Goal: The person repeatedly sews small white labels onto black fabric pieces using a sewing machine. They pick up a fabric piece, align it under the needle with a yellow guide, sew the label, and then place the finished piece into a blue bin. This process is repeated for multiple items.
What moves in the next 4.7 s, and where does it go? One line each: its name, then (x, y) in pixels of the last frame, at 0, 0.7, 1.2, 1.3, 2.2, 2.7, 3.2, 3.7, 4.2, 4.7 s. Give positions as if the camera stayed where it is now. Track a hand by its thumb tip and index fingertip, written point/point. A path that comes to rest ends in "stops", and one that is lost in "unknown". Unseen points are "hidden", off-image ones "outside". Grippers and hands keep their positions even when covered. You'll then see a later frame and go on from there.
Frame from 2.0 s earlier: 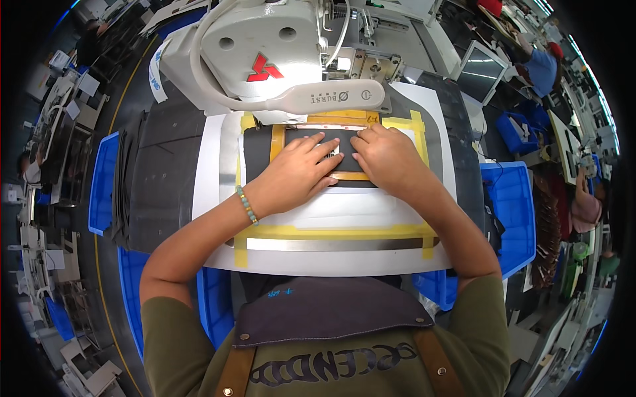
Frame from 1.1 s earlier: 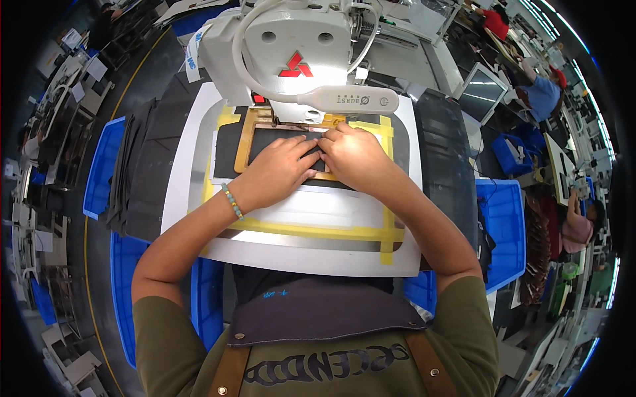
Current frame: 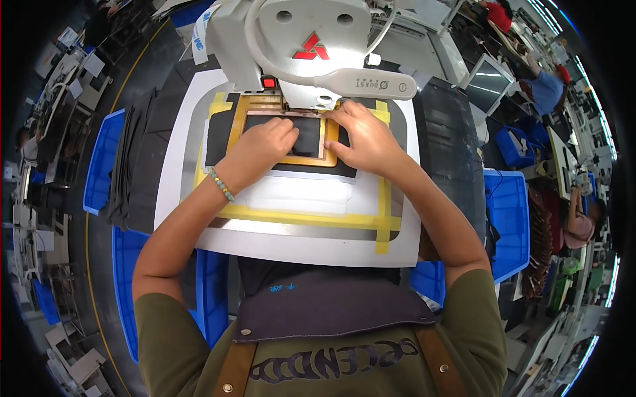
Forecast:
black fabric panel: (282, 142) (284, 142) (284, 140) (282, 142) (283, 142) (283, 137) (284, 124) (287, 110) (285, 115) (291, 116)
black patch with white label: (283, 137) (289, 136) (287, 135) (284, 136) (281, 136) (281, 133) (285, 119) (290, 112) stops
left hand: (281, 145)/(294, 131) (270, 126)/(276, 118) (285, 134)/(301, 125) (291, 140)/(305, 130) (290, 167)/(305, 157) (289, 165)/(305, 152) (290, 150)/(305, 136) (290, 128)/(301, 120) (227, 100)/(222, 87) (229, 117)/(222, 121)
right hand: (330, 142)/(332, 122) (317, 127)/(325, 119) (324, 122)/(322, 114) (337, 118)/(334, 113) (332, 174)/(320, 160) (333, 168)/(320, 157) (336, 156)/(321, 143) (353, 131)/(345, 121) (335, 112)/(342, 95) (350, 130)/(346, 126)

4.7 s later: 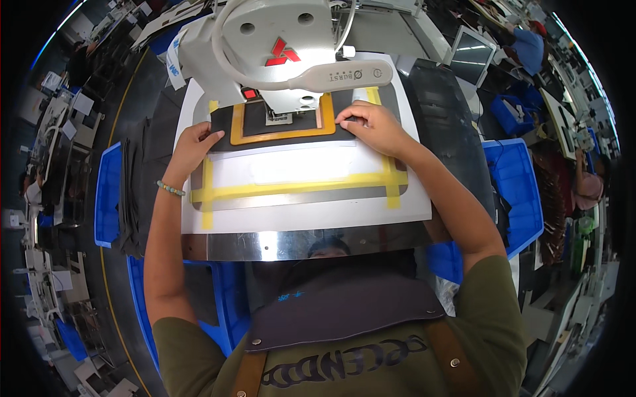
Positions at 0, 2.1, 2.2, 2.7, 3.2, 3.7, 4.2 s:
black fabric panel: (282, 122) (192, 295) (193, 293) (177, 281) stops
black patch with white label: (279, 118) (181, 300) (182, 297) hidden hidden hidden hidden
thin white strip: hidden hidden hidden hidden (338, 158) (334, 160) (320, 119)
left hand: (223, 133)/(217, 138) (156, 302)/(153, 305) (153, 302)/(149, 306) (233, 174)/(234, 157) (326, 173)/(322, 155) (322, 166)/(319, 164) (299, 171)/(293, 134)
right hand: (343, 126)/(338, 123) (385, 137)/(379, 133) (382, 136)/(377, 132) (356, 157)/(362, 152) (350, 161)/(358, 155) (348, 159)/(347, 156) (323, 118)/(321, 119)

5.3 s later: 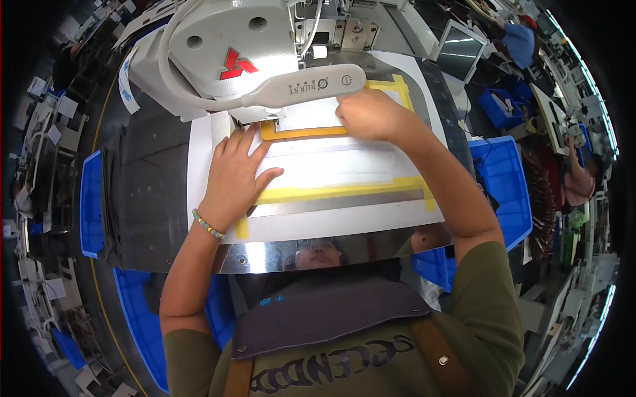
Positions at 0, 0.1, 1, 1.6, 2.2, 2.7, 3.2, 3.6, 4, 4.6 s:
black fabric panel: hidden hidden (114, 186) (112, 202) (175, 184) (182, 173) (198, 158) (305, 121) (317, 116) (316, 118)
stack of black fabric panels: (114, 203) (114, 203) (116, 200) (101, 228) (121, 221) (122, 210) (133, 200) (148, 189) stops
left hand: (276, 171)/(267, 139) (277, 171)/(267, 139) (109, 197)/(107, 197) (120, 189)/(119, 186) (157, 225)/(141, 201) (179, 232)/(174, 218) (171, 220)/(174, 205) (244, 165)/(246, 164) (251, 161)/(252, 156) (243, 161)/(251, 151)
right hand: (350, 114)/(352, 118) (352, 108)/(355, 113) (388, 103)/(379, 105) (361, 128)/(347, 124) (251, 161)/(246, 158) (264, 162)/(260, 158) (280, 155)/(280, 154) (388, 142)/(387, 141) (395, 148)/(390, 142) (399, 146)/(394, 142)

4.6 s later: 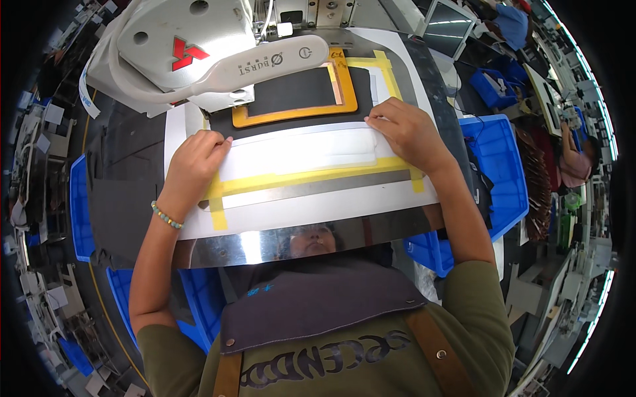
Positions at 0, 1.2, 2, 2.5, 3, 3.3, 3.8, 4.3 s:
black fabric panel: (290, 101) (288, 103) (286, 100) (302, 94) (289, 99) (289, 98) (292, 96) (294, 94)
left hand: (218, 151)/(225, 141) (215, 154)/(215, 142) (212, 158)/(217, 144) (208, 159)/(216, 142) (211, 156)/(219, 138) (210, 151)/(219, 137) (211, 154)/(220, 137) (215, 165)/(217, 140)
right hand: (382, 126)/(377, 123) (376, 145)/(374, 122) (376, 145)/(373, 122) (368, 148)/(366, 122) (377, 145)/(371, 121) (378, 146)/(372, 122) (372, 147)/(372, 118) (368, 150)/(368, 122)

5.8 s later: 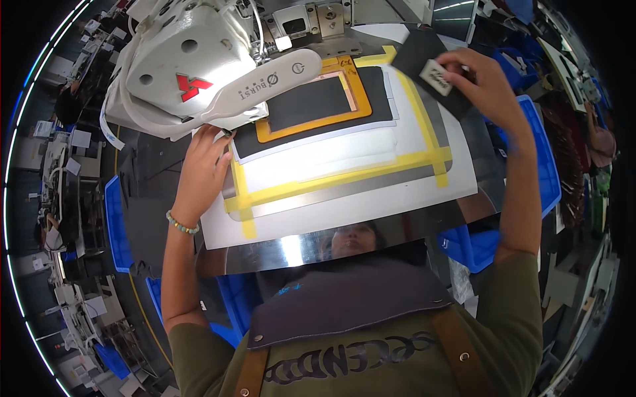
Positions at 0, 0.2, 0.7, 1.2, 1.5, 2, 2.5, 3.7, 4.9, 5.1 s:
black fabric panel: (311, 107) (309, 111) (306, 112) (315, 108) (314, 108) (312, 102) (312, 102) (315, 136) stops
black patch with white label: (435, 75) (332, 84) (308, 104) (310, 106) (309, 106) (307, 99) (305, 98) (316, 133) stops
left hand: (229, 153)/(233, 135) (240, 141)/(241, 127) (261, 127)/(265, 115) (244, 123)/(248, 113) (248, 121)/(250, 111) (246, 122)/(248, 107) (243, 122)/(245, 106) (268, 157)/(272, 144) (333, 164)/(336, 134) (340, 164)/(342, 132)
right hand: (452, 77)/(446, 68) (344, 73)/(333, 74) (308, 104)/(291, 106) (303, 124)/(277, 128) (304, 123)/(278, 128) (300, 114)/(280, 121) (294, 106)/(278, 105) (357, 139)/(351, 118) (365, 129)/(353, 119) (363, 130)/(350, 120)

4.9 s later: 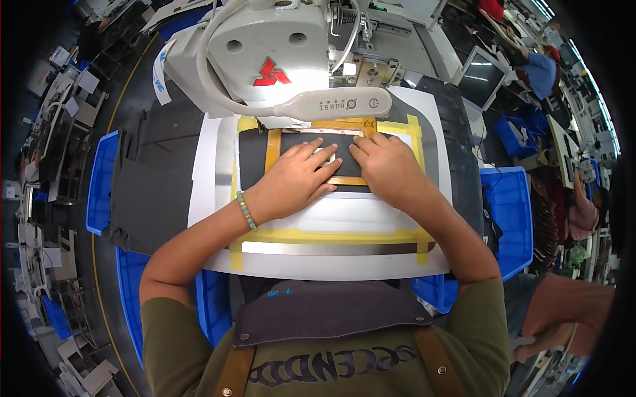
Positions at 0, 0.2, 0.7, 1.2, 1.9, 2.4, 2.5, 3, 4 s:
black patch with white label: (324, 155) (321, 155) (314, 153) (311, 156) (311, 154) (309, 153) (311, 153) (310, 154) (312, 140)
left hand: (328, 189)/(339, 162) (335, 190)/(345, 161) (340, 188)/(348, 159) (312, 172)/(320, 157) (303, 172)/(312, 166) (330, 189)/(343, 164) (330, 188)/(343, 163) (325, 194)/(343, 176) (330, 176)/(342, 158)
right hand: (366, 165)/(357, 153) (364, 164)/(355, 152) (361, 166)/(353, 153) (386, 164)/(381, 153) (360, 163)/(356, 155) (385, 171)/(376, 163) (380, 186)/(369, 180) (371, 201)/(365, 196) (378, 190)/(367, 183)

